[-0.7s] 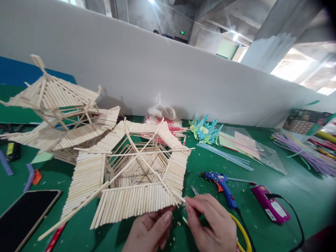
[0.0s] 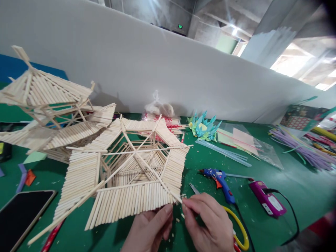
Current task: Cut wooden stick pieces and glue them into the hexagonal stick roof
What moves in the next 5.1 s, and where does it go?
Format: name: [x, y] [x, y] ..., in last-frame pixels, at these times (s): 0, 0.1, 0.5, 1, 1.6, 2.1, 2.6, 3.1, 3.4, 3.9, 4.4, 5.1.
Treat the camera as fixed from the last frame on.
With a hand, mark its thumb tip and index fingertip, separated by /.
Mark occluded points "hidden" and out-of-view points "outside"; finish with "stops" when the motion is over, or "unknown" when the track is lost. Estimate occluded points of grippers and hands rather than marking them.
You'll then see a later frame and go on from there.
left hand: [175, 204]/[173, 212] [175, 204]/[173, 211] [176, 206]/[173, 219] unknown
right hand: [188, 205]/[182, 204] [187, 206]/[182, 203] [185, 210]/[180, 206] [186, 209]/[180, 205] [186, 210]/[180, 206] [187, 210]/[181, 204] [184, 209]/[181, 207] [184, 208]/[178, 202] [183, 206]/[178, 199] [183, 208]/[177, 201] stops

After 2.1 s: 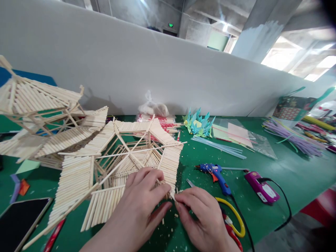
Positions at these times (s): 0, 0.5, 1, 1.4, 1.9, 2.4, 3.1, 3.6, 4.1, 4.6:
right hand: [180, 204]/[174, 199] [177, 204]/[174, 202] [177, 202]/[171, 197] [177, 201]/[171, 194] [177, 202]/[170, 196] [177, 203]/[170, 196] [176, 204]/[168, 197] stops

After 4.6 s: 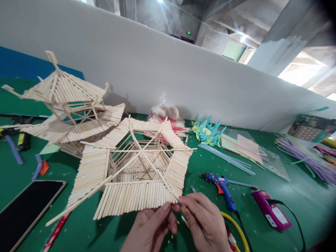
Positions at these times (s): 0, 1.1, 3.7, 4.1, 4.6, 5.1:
left hand: [175, 202]/[175, 223] [174, 202]/[173, 224] [175, 203]/[174, 221] [176, 202]/[176, 210] [173, 202]/[170, 219] [173, 204]/[171, 224]
right hand: [185, 209]/[177, 201] [182, 206]/[176, 195] [182, 205]/[175, 195] [179, 211]/[179, 188] [180, 206]/[174, 195] [180, 206]/[172, 195]

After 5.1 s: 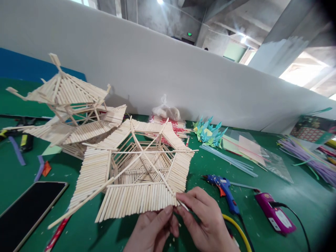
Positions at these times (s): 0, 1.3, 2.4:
left hand: [175, 207]/[173, 228] [176, 207]/[174, 219] [177, 207]/[175, 219]

